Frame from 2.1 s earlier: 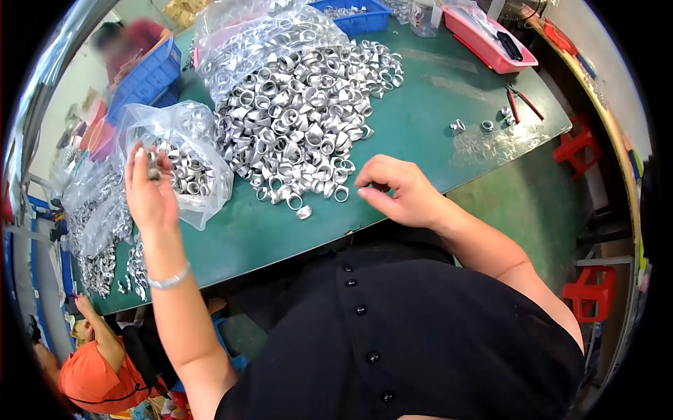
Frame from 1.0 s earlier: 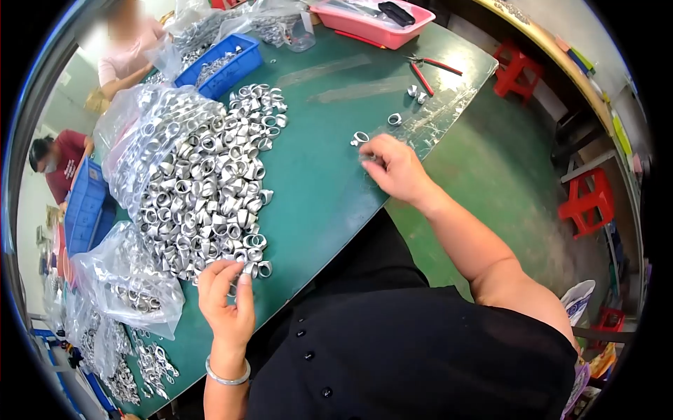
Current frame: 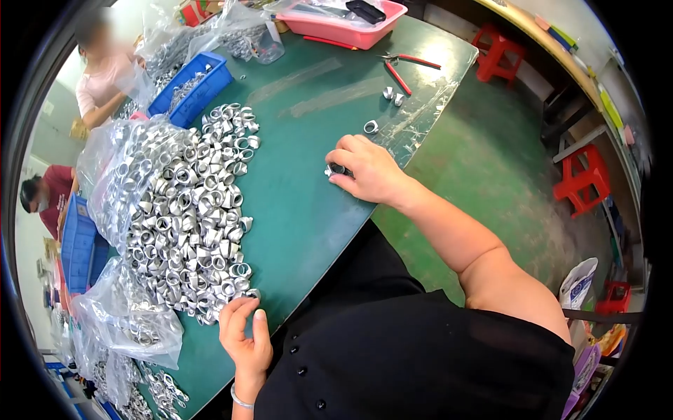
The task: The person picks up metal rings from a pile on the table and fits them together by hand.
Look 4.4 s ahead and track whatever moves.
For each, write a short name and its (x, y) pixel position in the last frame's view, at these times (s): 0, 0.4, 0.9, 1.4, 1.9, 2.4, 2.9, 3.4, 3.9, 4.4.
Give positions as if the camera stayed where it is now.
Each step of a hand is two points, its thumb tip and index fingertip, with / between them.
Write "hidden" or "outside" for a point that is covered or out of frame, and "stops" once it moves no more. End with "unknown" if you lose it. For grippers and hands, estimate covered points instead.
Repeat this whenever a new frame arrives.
silver ring with rounded band: (333, 169) (334, 164) (327, 172) (309, 208) (254, 317) (250, 401) (256, 411) (258, 404) (260, 407) hidden
silver square-faced ring: (371, 127) (359, 145) (342, 170) (325, 195) (266, 293) (254, 386) (261, 395) (263, 389) (263, 391) hidden
small silver ring pieces: hidden hidden hidden hidden hidden hidden hidden (153, 403) (148, 397) (122, 369)
left hand: (259, 313)/(256, 304) (265, 315)/(261, 305) (267, 312)/(264, 303) (266, 279)/(284, 266) (231, 285)/(255, 281) (236, 390)/(242, 386) (242, 401)/(244, 398) (243, 396)/(246, 391) (244, 398)/(248, 394) (250, 388)/(256, 382)
right hand: (337, 178)/(332, 160) (341, 177)/(333, 148) (336, 181)/(320, 159) (320, 212)/(312, 200) (260, 323)/(241, 315) (188, 390)/(178, 391) (162, 390)/(152, 385) (154, 403)/(152, 396) (145, 394)/(146, 392) (119, 353)/(121, 351)

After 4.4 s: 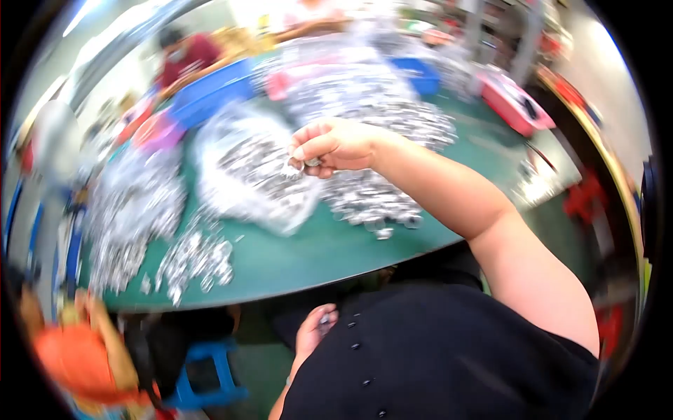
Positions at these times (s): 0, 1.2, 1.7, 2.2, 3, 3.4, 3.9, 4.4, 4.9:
silver ring with rounded band: hidden (387, 291) (400, 272) (390, 278) (409, 271) (406, 253) (393, 261) stops
silver square-faced ring: hidden (392, 281) (402, 260) (393, 267) (410, 256) (410, 237) stops
small silver ring pieces: (298, 165) hidden (531, 165) stops
left hand: (321, 311)/(331, 308) (388, 267)/(396, 273) (395, 246)/(408, 251) (387, 252)/(399, 258) (400, 239)/(417, 251) (394, 223)/(416, 222) (390, 238)/(401, 236) (393, 245)/(399, 240) (388, 243)/(402, 240)
right hand: (298, 156)/(295, 159) (522, 152)/(522, 151) (551, 137)/(543, 138) (533, 170)/(532, 163) (539, 145)/(537, 146) (444, 228)/(439, 212) (413, 245)/(410, 232) (408, 248)/(403, 225) (413, 247)/(403, 232)

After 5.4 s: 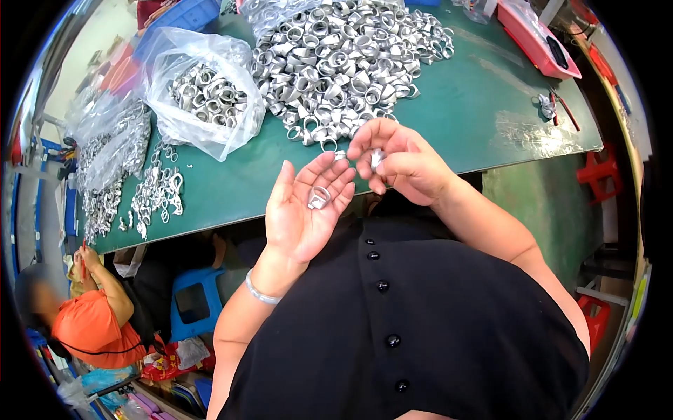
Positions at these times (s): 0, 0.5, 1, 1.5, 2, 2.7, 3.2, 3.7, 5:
silver ring with rounded band: (318, 197) (339, 179) (341, 176) (344, 176) (349, 172) (350, 177) (349, 178) (346, 172) (342, 170)
silver square-faced ring: (377, 159) (377, 172) (376, 184) (375, 172) hidden hidden hidden hidden (383, 167)
left hand: (286, 160)/(332, 156) (309, 173)/(336, 162) (325, 176)/(337, 174) (324, 175)/(340, 175) (333, 180)/(344, 177) (355, 196)/(339, 164) (352, 197)/(331, 159) (345, 191)/(330, 156) (334, 181)/(330, 159)
right hand: (371, 162)/(359, 149) (348, 172)/(346, 181) (355, 161)/(350, 173) (352, 180)/(336, 164) (355, 169)/(343, 163) (364, 166)/(347, 162) (366, 168)/(346, 163) (361, 169)/(345, 159) (357, 177)/(349, 160)

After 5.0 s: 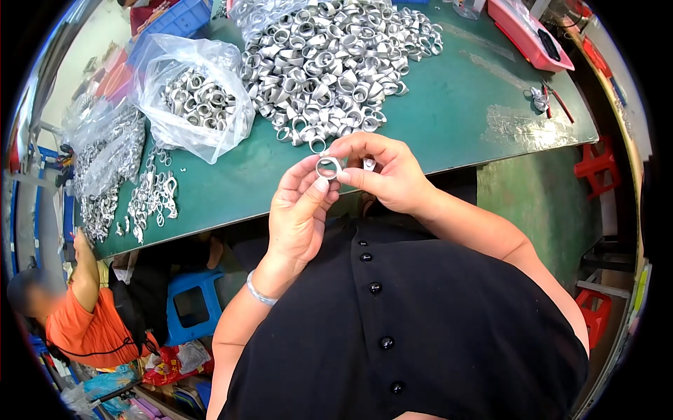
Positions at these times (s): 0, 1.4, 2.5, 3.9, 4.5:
silver ring with rounded band: (328, 168) (319, 165) (336, 199) (320, 198) (315, 194)
silver square-faced ring: (369, 164) (355, 165) (339, 173) (334, 179) (337, 173)
left hand: (321, 180)/(316, 158) (316, 174)/(310, 153) (328, 178)/(334, 176) (314, 174)/(331, 171) (340, 189)/(336, 169)
right hand: (342, 175)/(334, 158) (356, 143)/(339, 145) (345, 187)/(334, 162) (346, 184)/(338, 170) (346, 177)/(343, 164)

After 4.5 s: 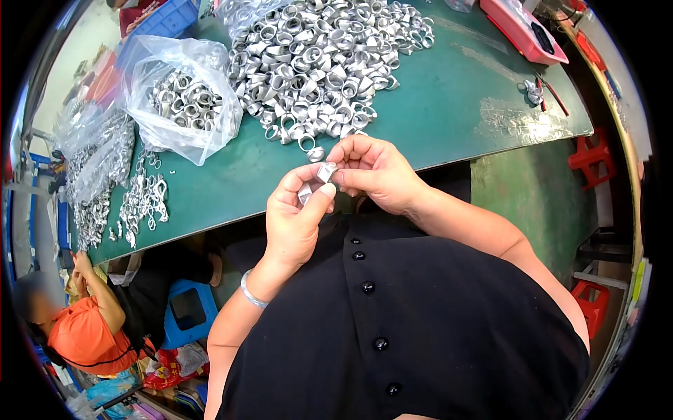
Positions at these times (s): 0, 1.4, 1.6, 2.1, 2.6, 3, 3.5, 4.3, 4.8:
silver ring with rounded band: (305, 193) (319, 175) (316, 168) (319, 164) (320, 165) (322, 164) (324, 159) hidden hidden
silver square-faced ring: (327, 171) (336, 155) (347, 148) (350, 149) hidden hidden hidden hidden hidden
left hand: (330, 188)/(326, 167) (286, 167)/(319, 156) (282, 167)/(313, 153) (290, 169)/(311, 153) (316, 176)/(320, 152) (315, 173)/(319, 154) (316, 166)/(317, 148) (305, 151)/(312, 140) (299, 139)/(310, 131)
right hand: (336, 175)/(332, 161) (346, 160)/(346, 151) (351, 152)/(351, 143) (345, 158)/(333, 144) (332, 161)/(324, 158) (335, 155)/(330, 159) (337, 155)/(328, 155) outside (387, 25)/(377, 21)

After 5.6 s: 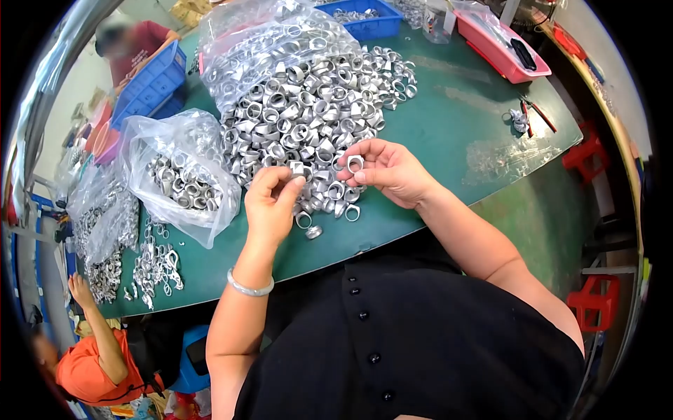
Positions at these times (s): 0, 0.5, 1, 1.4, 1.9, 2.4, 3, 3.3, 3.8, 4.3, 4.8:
silver square-faced ring: (355, 164) (325, 184) (314, 188) (302, 198) (307, 198) (309, 201) (308, 203) (309, 205) (313, 203) hidden hidden
silver signet ring: (299, 171) (299, 194) (295, 196) (289, 206) (280, 203) (281, 204) (277, 208) (279, 208) (282, 207) (294, 213) (297, 209)
left hand: (300, 181)/(296, 176) (307, 208)/(304, 188) (307, 207)/(303, 192) (307, 212)/(303, 196) (294, 207)/(292, 197) (296, 205)/(294, 197) (292, 203)/(293, 202) (295, 202)/(296, 203) (295, 201)/(298, 206) (284, 200)/(302, 213) (285, 197)/(302, 196)
right hand: (359, 174)/(348, 155) (332, 194)/(316, 158) (320, 197)/(297, 159) (317, 201)/(286, 168) (314, 206)/(294, 167) (316, 207)/(298, 171) (314, 221)/(294, 168) (315, 223)/(295, 172) (322, 217)/(298, 178) (344, 41)/(348, 46) (363, 110)/(351, 92)

